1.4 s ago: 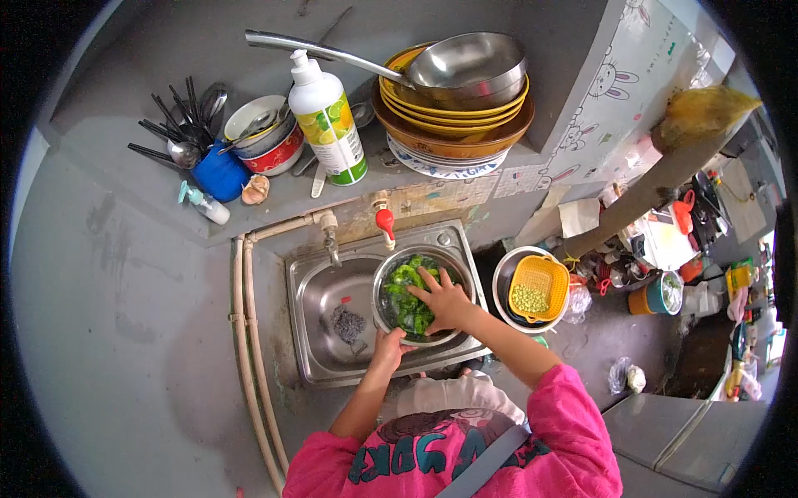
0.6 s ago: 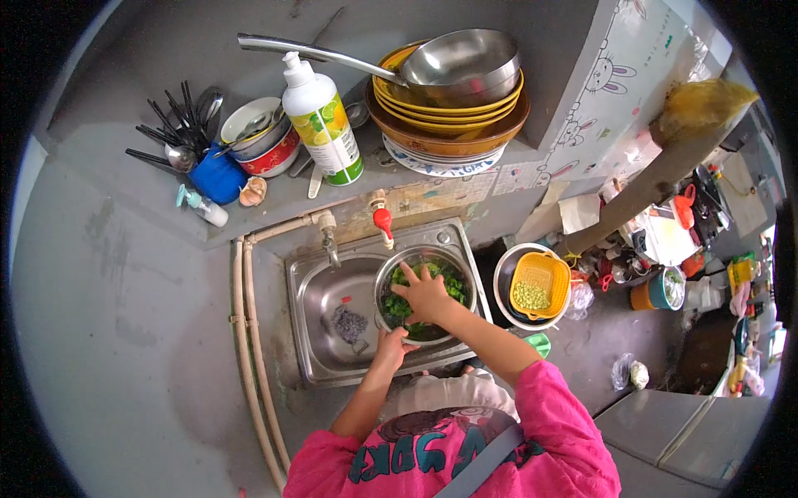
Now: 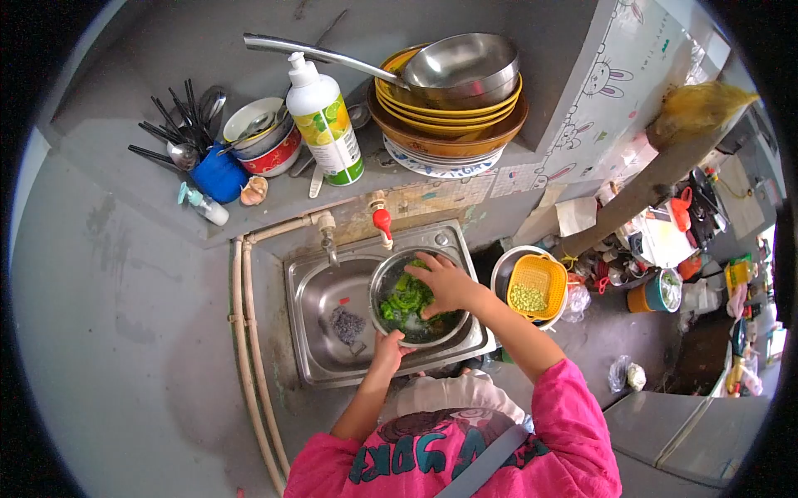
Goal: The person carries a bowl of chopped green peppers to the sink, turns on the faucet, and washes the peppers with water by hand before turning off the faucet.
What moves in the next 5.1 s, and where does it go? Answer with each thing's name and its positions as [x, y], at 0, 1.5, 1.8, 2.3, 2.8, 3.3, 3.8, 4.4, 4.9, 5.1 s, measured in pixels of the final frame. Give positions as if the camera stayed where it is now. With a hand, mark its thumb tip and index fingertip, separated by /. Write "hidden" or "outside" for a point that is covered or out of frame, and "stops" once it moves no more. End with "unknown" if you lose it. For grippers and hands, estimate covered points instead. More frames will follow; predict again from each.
right hand: [428, 313]/[410, 271] [424, 301]/[404, 275] [407, 322]/[389, 285] [409, 265]/[402, 250] [416, 268]/[409, 261] [424, 264]/[421, 263] [415, 324]/[394, 290] [419, 313]/[409, 265] [423, 297]/[405, 272] [416, 292]/[413, 262]

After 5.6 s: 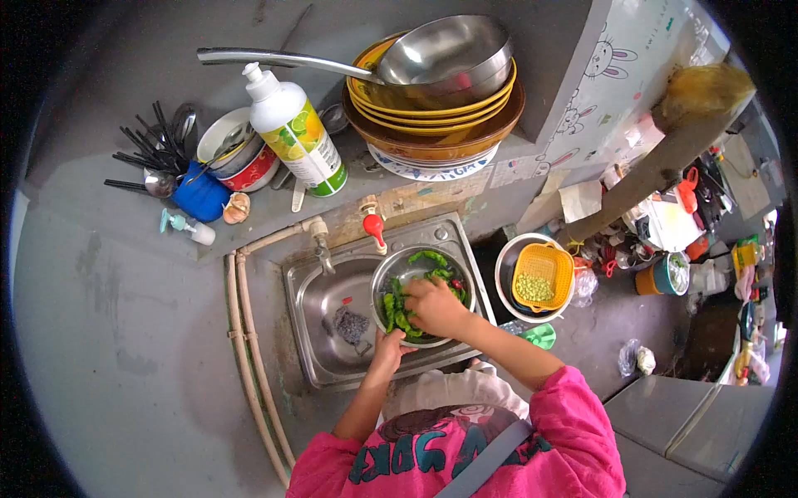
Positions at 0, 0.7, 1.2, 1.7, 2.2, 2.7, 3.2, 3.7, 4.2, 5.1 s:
stainless steel bowl: [423, 296] [421, 297] [415, 298] [405, 304] [398, 309] [401, 307] [409, 306] [411, 304] stops
chopped green peppers: [420, 296] [422, 298] [409, 306] [394, 311] [387, 316] [390, 315] [396, 313] [399, 307] [398, 304] [406, 297]
left hand: [402, 330]/[397, 312] [403, 333]/[396, 315] [398, 334]/[391, 314] [390, 339]/[382, 320] [382, 343]/[370, 322] [385, 340]/[371, 318] [391, 339]/[372, 309] [393, 339]/[372, 304] [394, 335]/[366, 299] [395, 332]/[372, 295]
right hand: [414, 323]/[408, 303] [403, 316]/[391, 294] [408, 305]/[411, 273] [390, 325]/[394, 288] [381, 327]/[388, 293] [384, 325]/[393, 292] [391, 322]/[401, 292] [392, 314]/[403, 286] [390, 310]/[402, 282] [394, 305]/[408, 278]

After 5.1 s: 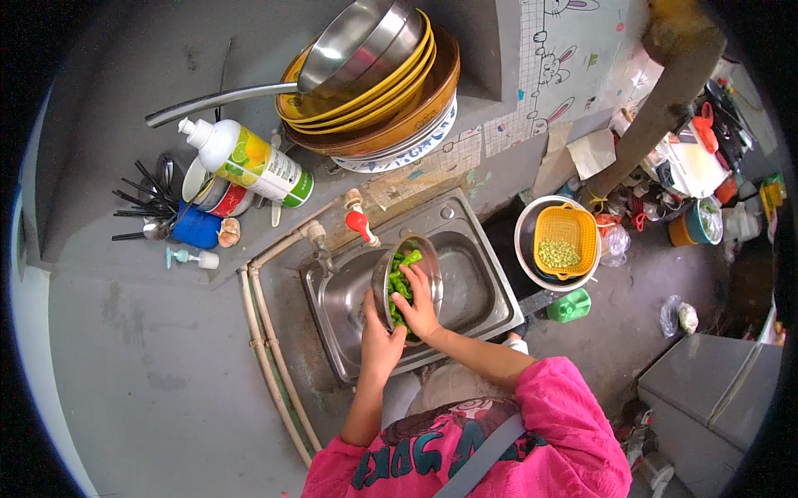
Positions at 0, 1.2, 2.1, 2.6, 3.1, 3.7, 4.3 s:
stainless steel bowl: [409, 289] [411, 286] [457, 275] [452, 279] [458, 277] stops
chopped green peppers: [403, 288] [420, 289] [464, 281] [457, 284] [464, 283] stops
left hand: [395, 324]/[367, 290] [394, 322]/[387, 302] [383, 221]/[371, 224] [383, 215]/[370, 216] [378, 234]/[375, 229] [386, 230]/[390, 233] [402, 260]/[398, 256]
right hand: [393, 297]/[403, 268] [446, 283]/[456, 253] [484, 298]/[482, 293] [481, 301]/[479, 294] [485, 303]/[484, 296] stops

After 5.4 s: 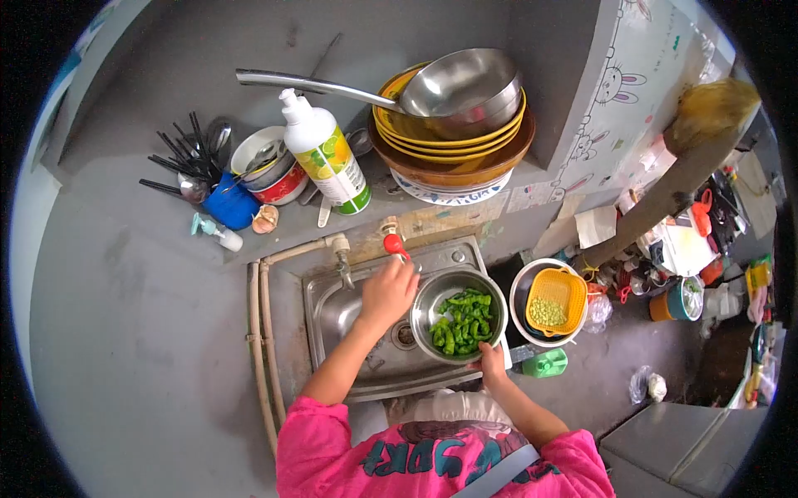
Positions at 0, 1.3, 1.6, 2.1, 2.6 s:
stainless steel bowl: [459, 315] [485, 320] [490, 327] [531, 354] [619, 364]
chopped green peppers: [463, 321] [490, 327] [495, 334] [534, 362] [618, 371]
left hand: [419, 281]/[411, 266] [436, 317]/[418, 305] [457, 335]/[454, 329] [492, 367]/[494, 354] [590, 375]/[594, 359]
right hand: [481, 343]/[480, 337] [509, 344]/[505, 339] [514, 353]/[510, 347] [548, 387]/[545, 379] [620, 394]/[630, 386]

